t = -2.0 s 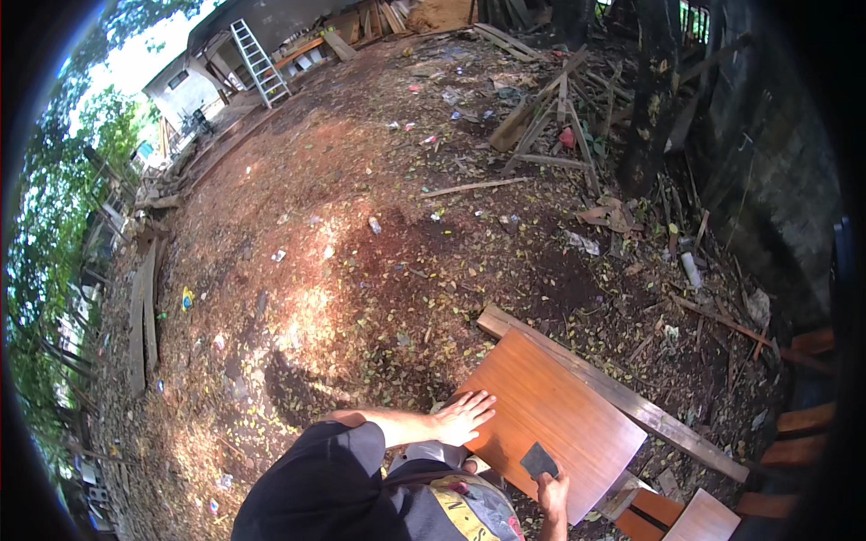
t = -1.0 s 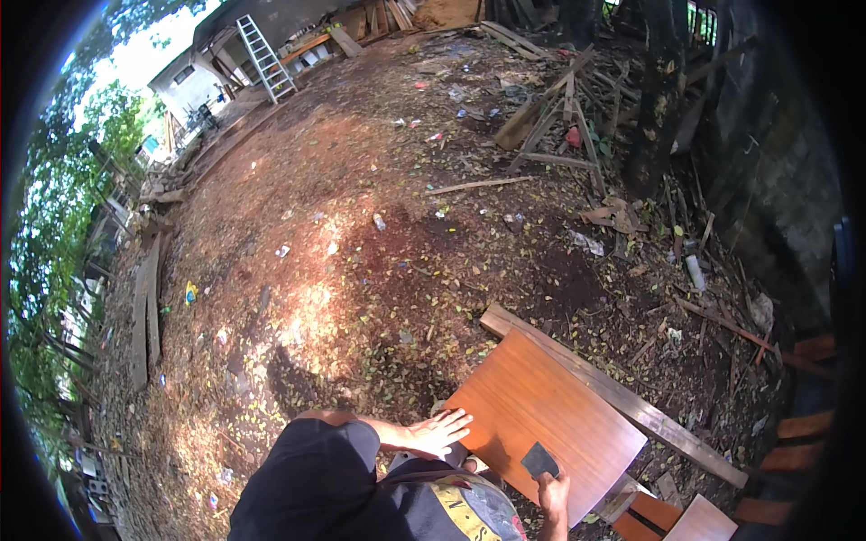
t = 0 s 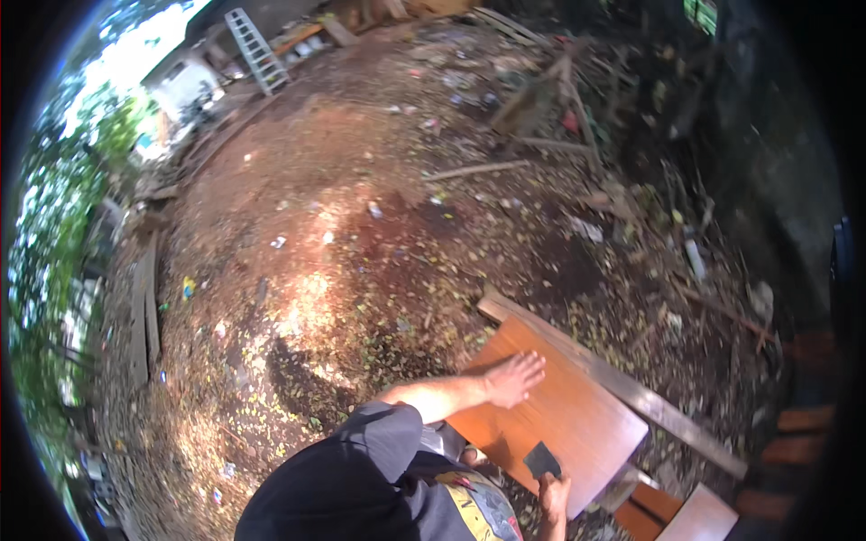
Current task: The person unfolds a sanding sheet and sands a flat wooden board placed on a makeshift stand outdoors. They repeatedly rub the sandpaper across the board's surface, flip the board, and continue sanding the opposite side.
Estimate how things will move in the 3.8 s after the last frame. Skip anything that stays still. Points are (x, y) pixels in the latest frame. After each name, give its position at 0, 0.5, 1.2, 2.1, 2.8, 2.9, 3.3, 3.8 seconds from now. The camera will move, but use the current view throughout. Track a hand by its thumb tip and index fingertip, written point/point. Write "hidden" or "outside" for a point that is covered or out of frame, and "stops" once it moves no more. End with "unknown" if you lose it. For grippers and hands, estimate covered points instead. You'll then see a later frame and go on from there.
dark gray sandpaper sheet: (541, 461) (538, 467) (549, 475) (548, 496) (548, 513) stops
left hand: (525, 394)/(541, 371) (545, 394)/(561, 369) unknown
right hand: (543, 475)/(546, 457) (537, 481)/(544, 463) (547, 490)/(555, 471) (542, 509)/(552, 490) (541, 524)/(553, 508) (540, 526)/(552, 510) (535, 527)/(548, 512) (535, 530)/(546, 514)

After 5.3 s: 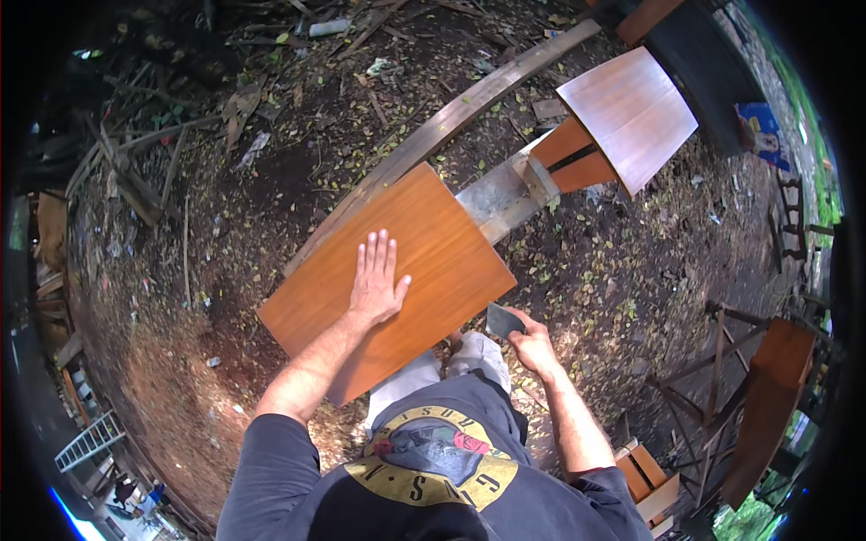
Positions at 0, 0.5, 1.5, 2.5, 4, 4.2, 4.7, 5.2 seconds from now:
dark gray sandpaper sheet: (503, 321) (503, 324) (502, 324) (555, 334) (455, 232) (438, 236) (402, 273) (401, 275)
left hand: (404, 277)/(390, 238) (396, 275)/(386, 238) (394, 244)/(370, 210) (501, 301)/(498, 257) (367, 421)/(341, 404) (311, 426)/(304, 420) (225, 477)/(220, 444) (232, 456)/(214, 441)
right hand: (514, 336)/(504, 309) (514, 340)/(503, 313) (511, 339)/(502, 312) (560, 349)/(558, 324) (455, 236)/(438, 220) (446, 241)/(428, 229) (416, 276)/(403, 259) (415, 280)/(402, 260)

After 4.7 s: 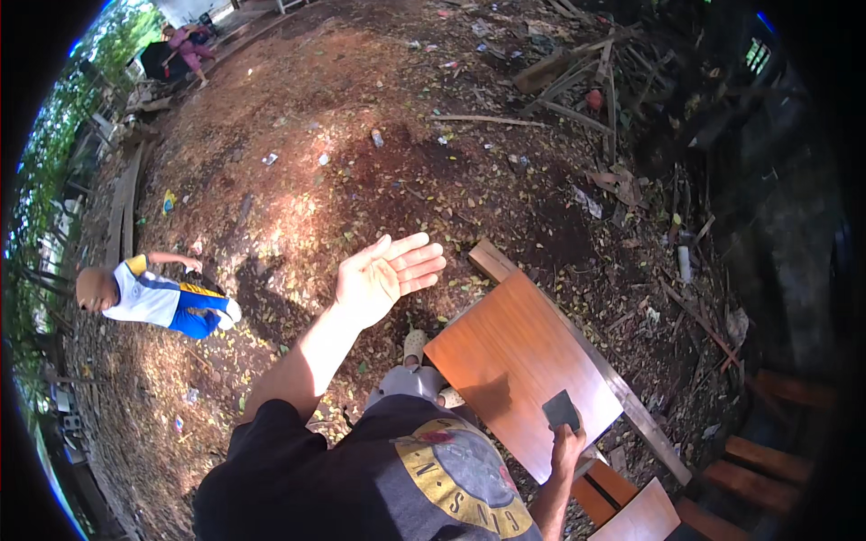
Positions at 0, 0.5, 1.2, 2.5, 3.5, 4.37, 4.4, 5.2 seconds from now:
dark gray sandpaper sheet: (560, 410) (560, 410) (558, 411) (554, 433) hidden hidden hidden (535, 392)
left hand: (381, 233)/(426, 236) (424, 262)/(438, 234) (408, 244)/(413, 254) (509, 297)/(500, 288) (339, 397)/(334, 397) (355, 373)/(356, 375) (358, 369)/(359, 371) (486, 343)/(470, 321)
right hand: (564, 425)/(567, 407) (562, 424)/(567, 407) (561, 428)/(567, 410) (552, 449)/(559, 432) (539, 280)/(524, 271) (419, 387)/(397, 376) (419, 382)/(396, 370) (545, 410)/(542, 385)

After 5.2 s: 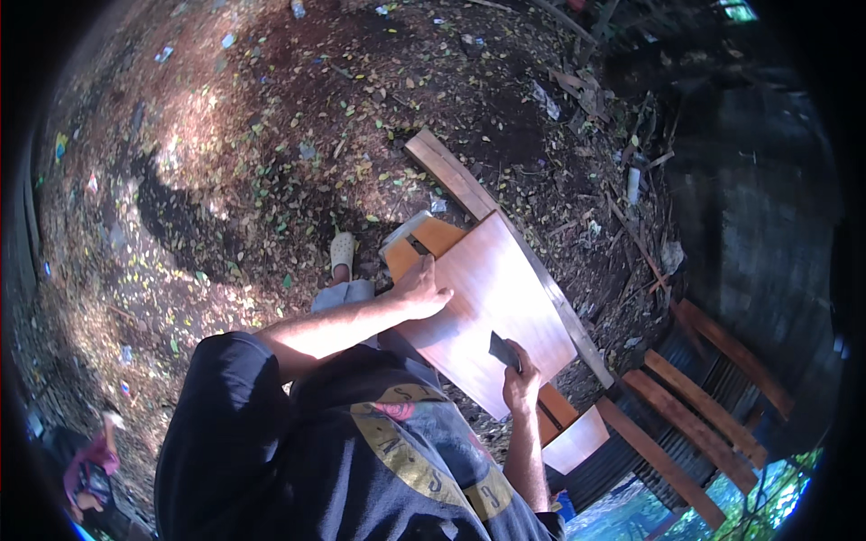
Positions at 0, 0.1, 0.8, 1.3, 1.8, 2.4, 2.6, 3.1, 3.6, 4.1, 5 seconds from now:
dark gray sandpaper sheet: (503, 350) (498, 361) (504, 296) hidden hidden hidden hidden (551, 272) (523, 372) (512, 238) (575, 376)
left hand: (449, 292)/(425, 257) (461, 280)/(438, 246) (475, 174)/(462, 154) (271, 303)/(267, 300) (293, 312)/(289, 311) (292, 304)/(288, 302) (314, 296)/(307, 289) (425, 320)/(407, 282) (494, 251)/(484, 212) (457, 257)/(450, 235) (496, 230)/(493, 210)
right hand: (514, 371)/(510, 342) (508, 380)/(506, 352) (513, 320)/(509, 291) (515, 229)/(494, 214) (433, 312)/(407, 296) (477, 267)/(454, 254) (556, 208)/(539, 191) (559, 286)/(554, 257) (523, 391)/(530, 366) (516, 262)/(521, 232) (575, 393)/(574, 387)

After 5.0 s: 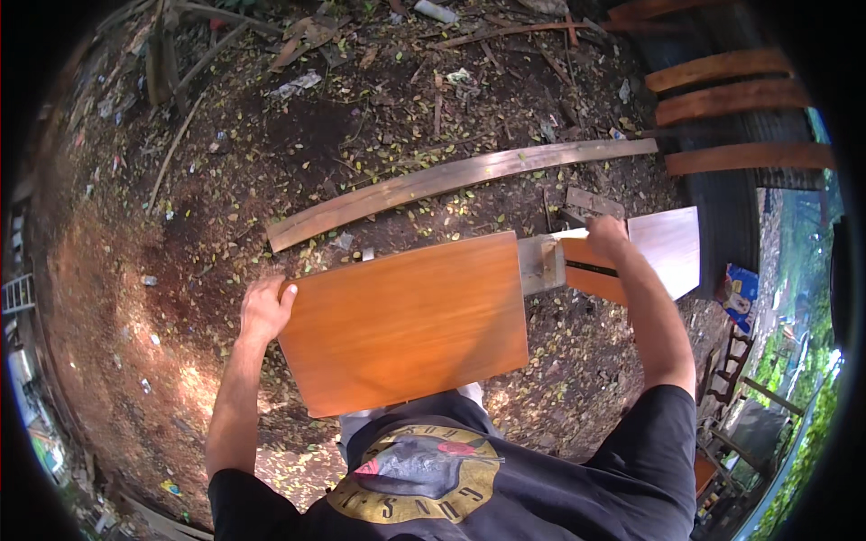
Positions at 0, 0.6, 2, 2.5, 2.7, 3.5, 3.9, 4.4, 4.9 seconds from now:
dark gray sandpaper sheet: (574, 220) (556, 278) (256, 300) (359, 236) (447, 264) (559, 293) (512, 246) (307, 297) (322, 319)
left hand: (291, 286)/(281, 273) (481, 258)/(464, 235) (305, 370)/(295, 354) (308, 296)/(298, 273) (360, 285)/(347, 268) (516, 274)/(516, 237) (321, 300)/(295, 272) (267, 378)/(252, 366) (298, 313)/(278, 281)
right hand: (592, 237)/(587, 230) (567, 291)/(556, 271) (269, 301)/(250, 291) (375, 253)/(353, 228) (466, 287)/(444, 252) (562, 315)/(559, 283) (528, 265)/(518, 230) (321, 314)/(302, 278) (336, 336)/(313, 307)

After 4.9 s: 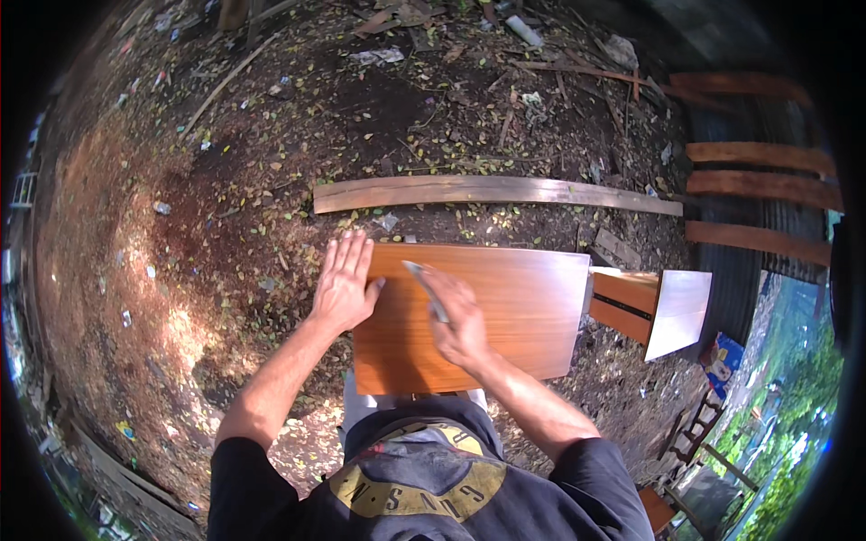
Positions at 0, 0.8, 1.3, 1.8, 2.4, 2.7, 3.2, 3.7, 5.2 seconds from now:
dark gray sandpaper sheet: (426, 289) (587, 332) (592, 292) (568, 251) (520, 440) (505, 444) (498, 437) (555, 374) (499, 441)
left hand: (375, 279)/(364, 239) (554, 275)/(546, 244) (556, 253)/(556, 234) (523, 251)/(513, 236) (574, 265)/(581, 250) (565, 314)/(563, 296) (541, 399)/(546, 381) (569, 233)/(573, 210) (549, 370)/(557, 353)
right hand: (433, 310)/(423, 274) (588, 346)/(593, 328) (592, 304)/(596, 289) (565, 268)/(572, 246) (520, 449)/(520, 438) (509, 449)/(508, 441) (503, 440)/(503, 432) (547, 388)/(562, 370) (497, 447)/(503, 439)

